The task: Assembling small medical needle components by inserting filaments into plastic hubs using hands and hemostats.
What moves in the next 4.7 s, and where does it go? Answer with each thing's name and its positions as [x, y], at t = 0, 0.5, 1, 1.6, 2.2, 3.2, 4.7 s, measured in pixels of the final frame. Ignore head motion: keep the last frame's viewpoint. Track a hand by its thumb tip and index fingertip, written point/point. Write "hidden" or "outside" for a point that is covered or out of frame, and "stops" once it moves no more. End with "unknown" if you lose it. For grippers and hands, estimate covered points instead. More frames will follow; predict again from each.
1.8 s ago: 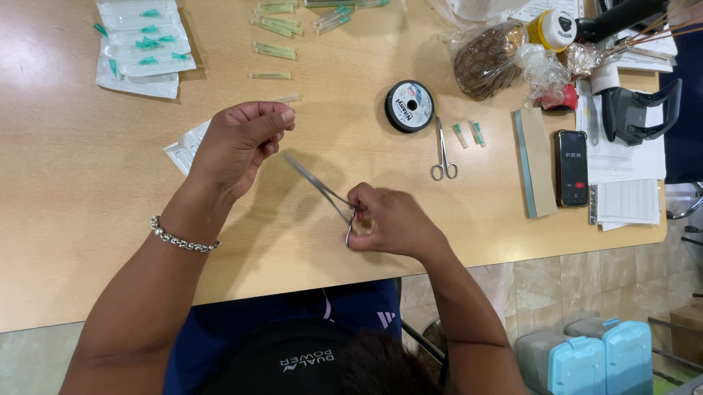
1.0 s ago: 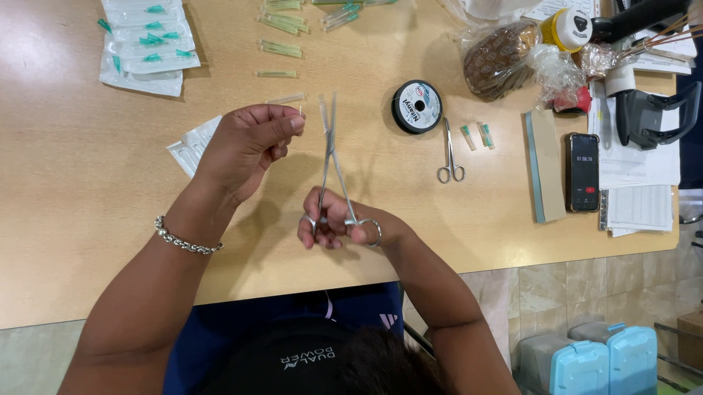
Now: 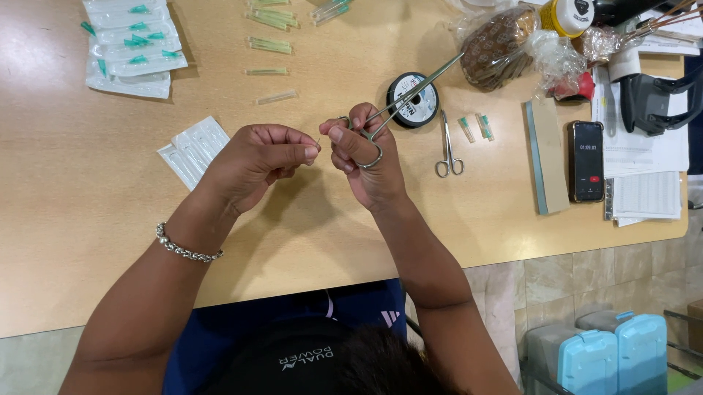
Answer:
long steel hemostat: [400, 103] [404, 105] [405, 106] [415, 107] [416, 106] [416, 107] [330, 173]
right hand: [330, 129]/[360, 127] [329, 132]/[362, 127] [326, 136]/[359, 129] [334, 131]/[366, 126] [334, 130]/[367, 125] [336, 130]/[368, 125] [388, 238]/[314, 230]

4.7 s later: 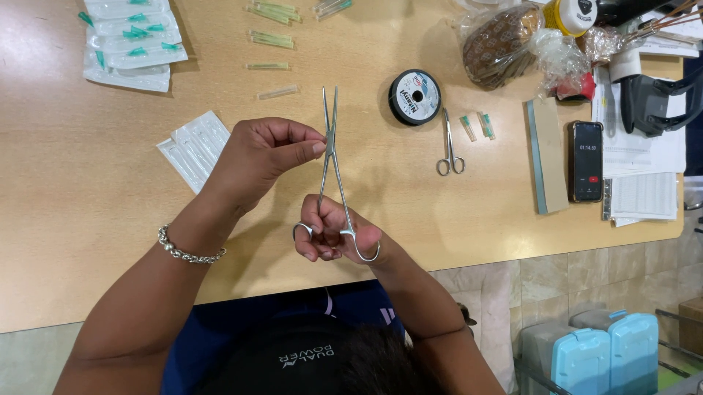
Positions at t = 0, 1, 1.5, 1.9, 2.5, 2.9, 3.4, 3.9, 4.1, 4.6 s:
long steel hemostat: [332, 170] [326, 168] [339, 169] [319, 188] [329, 169] [329, 170] [328, 171] [326, 169] [332, 168] [340, 190]
tiny needle with filament: hidden hidden [317, 128] [304, 111] hidden hidden hidden hidden hidden [311, 125]
left hand: [325, 149]/[321, 141] [308, 147]/[308, 140] [308, 139]/[313, 135] [298, 113]/[300, 110] [317, 144]/[316, 141] [317, 144]/[315, 141] [316, 143]/[313, 140] [313, 141]/[309, 138] [314, 143]/[313, 140] [303, 136]/[305, 129]
right hand: [390, 236]/[314, 227] [361, 229]/[333, 243] [395, 228]/[320, 237] [372, 247]/[302, 250] [391, 222]/[317, 237] [387, 223]/[326, 241] [385, 222]/[327, 244] [368, 216]/[337, 244] [390, 208]/[324, 235] [361, 263]/[357, 249]

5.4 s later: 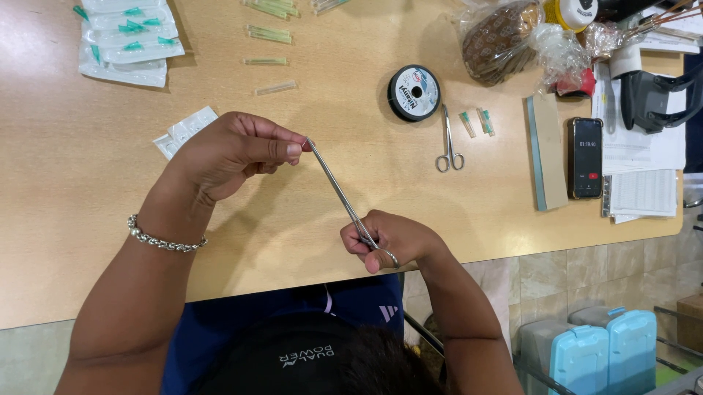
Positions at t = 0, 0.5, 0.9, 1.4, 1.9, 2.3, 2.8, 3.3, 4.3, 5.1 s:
long steel hemostat: [343, 199] [344, 199] [345, 195] [342, 198] [340, 197] [340, 197] [340, 199] [328, 180] [320, 171] [320, 171]
tiny needle with filament: [306, 144] [304, 141] [305, 143] [307, 144] [306, 144] [306, 144] [306, 146] [306, 138] [305, 121] [297, 110]
left hand: [299, 154]/[304, 143] [299, 152]/[301, 141] [301, 152]/[301, 143] [302, 150]/[303, 145] [300, 152]/[302, 149] [302, 150]/[303, 148] [303, 153]/[303, 149] [251, 92]/[259, 89] [305, 132]/[303, 137] [293, 118]/[299, 115]
right hand: [369, 273]/[372, 254] [352, 263]/[371, 254] [356, 264]/[371, 249] [356, 270]/[369, 248] [338, 259]/[364, 251] [339, 263]/[366, 250] [338, 266]/[364, 247] [361, 221]/[369, 191] [308, 116]/[305, 115] [304, 115]/[303, 112]

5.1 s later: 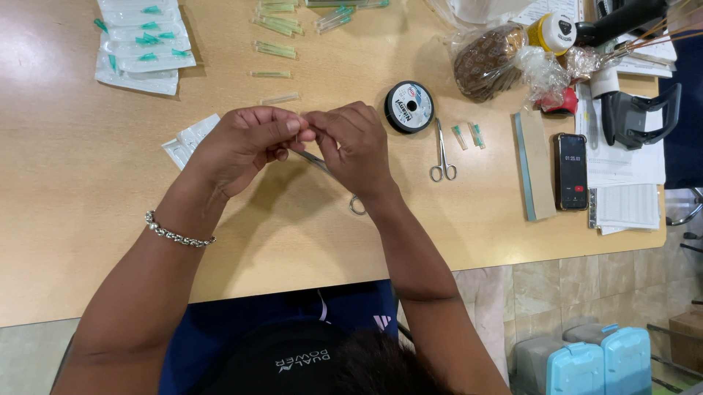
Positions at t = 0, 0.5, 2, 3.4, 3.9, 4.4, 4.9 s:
tiny needle with filament: [302, 118] [305, 124] [322, 116] [302, 118] [309, 122] [304, 128] [309, 122]
left hand: [298, 125]/[304, 123] [295, 130]/[299, 119] [306, 152]/[315, 136] [294, 124]/[300, 108] [297, 136]/[307, 121] [301, 144]/[306, 131] [303, 132]/[302, 125]
right hand: [308, 123]/[307, 121] [314, 126]/[305, 127] [324, 121]/[318, 120] [310, 128]/[310, 126] [314, 123]/[315, 125] [316, 123]/[310, 126] [320, 121]/[316, 124]

